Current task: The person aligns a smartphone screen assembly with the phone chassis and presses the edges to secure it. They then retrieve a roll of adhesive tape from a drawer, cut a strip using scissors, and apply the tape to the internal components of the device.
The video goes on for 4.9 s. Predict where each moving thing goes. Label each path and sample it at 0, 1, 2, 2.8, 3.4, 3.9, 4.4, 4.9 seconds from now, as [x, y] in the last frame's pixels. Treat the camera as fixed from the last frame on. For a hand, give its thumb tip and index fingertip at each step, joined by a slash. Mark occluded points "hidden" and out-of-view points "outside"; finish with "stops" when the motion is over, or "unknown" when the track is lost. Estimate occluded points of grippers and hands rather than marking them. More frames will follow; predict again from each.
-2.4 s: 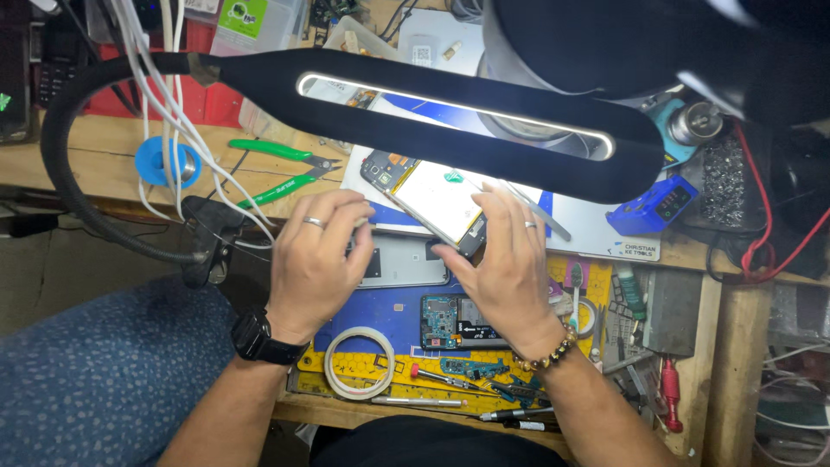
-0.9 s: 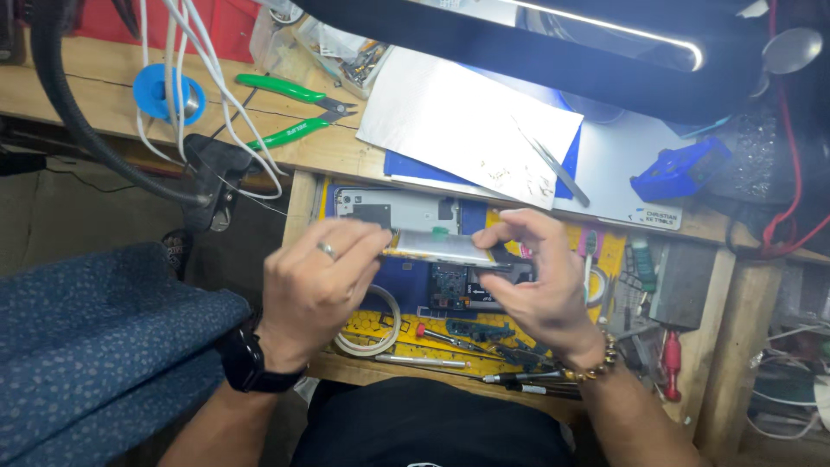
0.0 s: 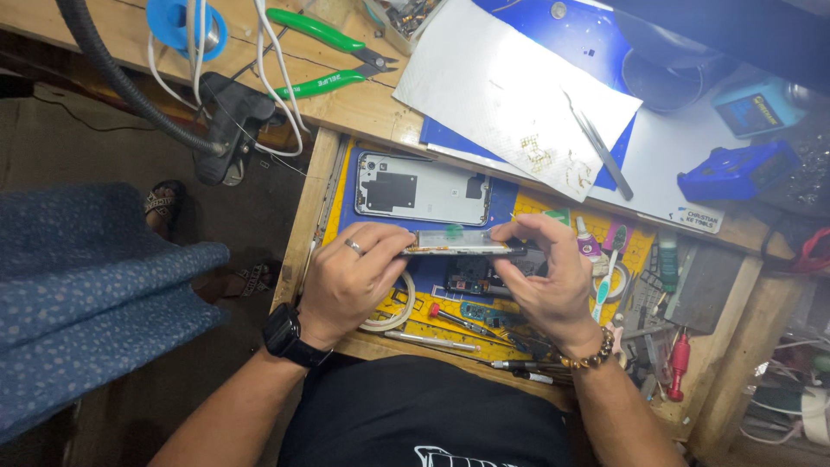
smartphone screen assembly: [454, 243] [431, 240] [427, 241] [423, 243] stops
right hand: [497, 255]/[522, 216] [455, 261]/[463, 248] [438, 250]/[450, 244] [434, 251]/[447, 247] stops

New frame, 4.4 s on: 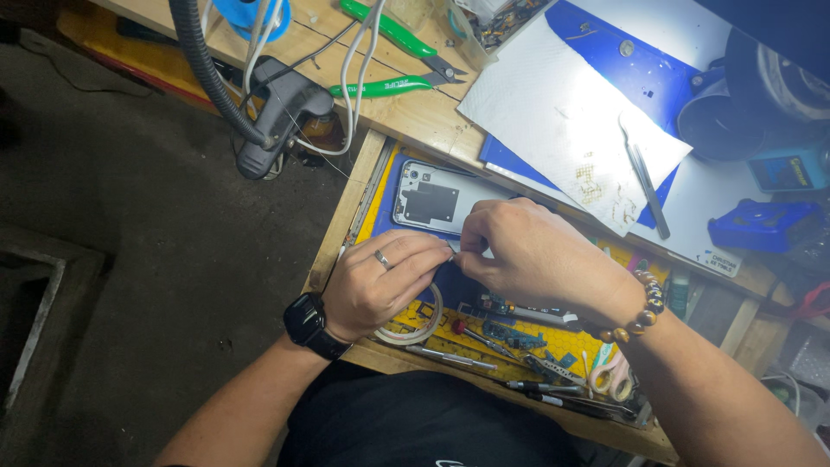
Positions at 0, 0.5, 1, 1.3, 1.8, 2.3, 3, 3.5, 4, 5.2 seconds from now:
smartphone screen assembly: [454, 248] [453, 246] [454, 246] [455, 246] [454, 246] [465, 253] [468, 251] [480, 248] [478, 245] [475, 239]
metal tweezers: [645, 179] [645, 179] [645, 179] [645, 179] [645, 179] [645, 179] [645, 179] [645, 179] [630, 161] [621, 138]
blue box-shaped device with display: [763, 226] [763, 226] [763, 226] [763, 226] [763, 226] [763, 226] [763, 226] [763, 226] [763, 226] [653, 180]
left hand: [434, 268]/[444, 251] [435, 269]/[446, 251] [436, 270]/[445, 252] [436, 268]/[444, 252] [435, 266]/[443, 251] [435, 263]/[443, 249] [438, 264]/[437, 251] [430, 263]/[449, 248] [429, 260]/[444, 245] [423, 254]/[441, 237]
right hand: [464, 261]/[475, 256] [465, 263]/[475, 254] [465, 261]/[479, 258] [467, 257]/[483, 257] [459, 258]/[490, 252] [482, 277]/[481, 257] [483, 279]/[464, 257] [557, 241]/[571, 223] [623, 163]/[632, 159] [616, 208]/[705, 165]

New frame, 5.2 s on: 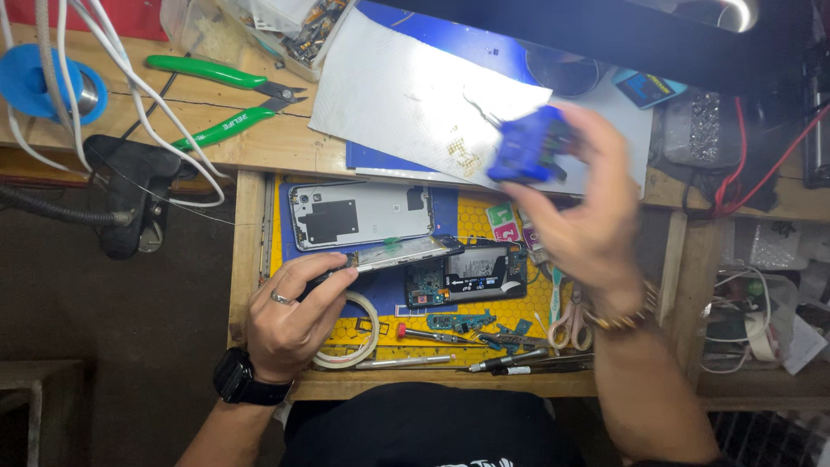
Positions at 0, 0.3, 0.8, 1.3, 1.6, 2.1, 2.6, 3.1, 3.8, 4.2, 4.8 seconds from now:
metal tweezers: [485, 115] [485, 115] [519, 132] [476, 249] [408, 282] [408, 279] [404, 275] [401, 276] [408, 275] stops
blue box-shaped device with display: [533, 145] [445, 87] stops
right hand: [509, 184]/[568, 119] [430, 132]/[478, 44] [523, 141]/[533, 133] [495, 249]/[490, 226] [447, 290]/[424, 273] [441, 290]/[423, 269] [434, 286]/[417, 263] [430, 288]/[411, 263] [435, 285]/[417, 261] stops

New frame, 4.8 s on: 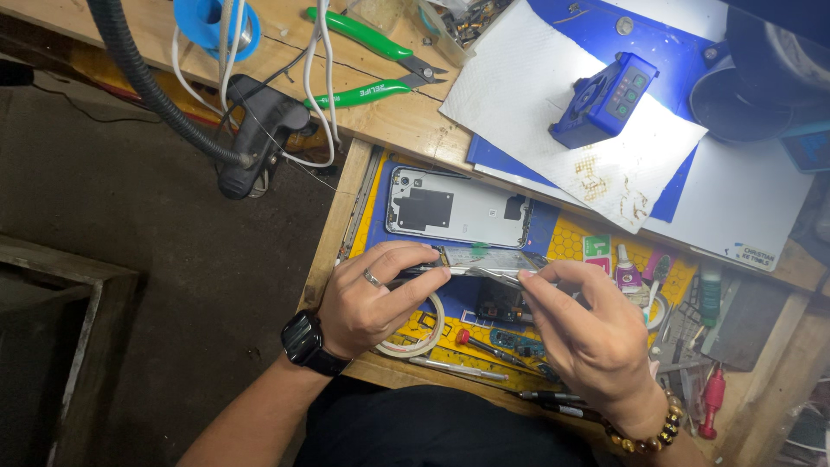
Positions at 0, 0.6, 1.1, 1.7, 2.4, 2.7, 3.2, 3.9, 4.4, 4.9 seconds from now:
metal tweezers: [502, 278] [495, 275] [490, 277] [484, 277] [483, 273] [487, 277] [498, 274] [497, 277] stops
left hand: [430, 283]/[443, 270] [432, 278]/[438, 260] [435, 274]/[429, 253] [436, 275]/[432, 251] [436, 275]/[432, 250] [436, 274]/[433, 251] [427, 273]/[453, 266] stops
right hand: [530, 298]/[525, 270] [518, 297]/[512, 269] [518, 296]/[512, 270] [509, 297]/[503, 270] [508, 289]/[504, 266] [510, 290]/[508, 270] [523, 289]/[522, 270] stops

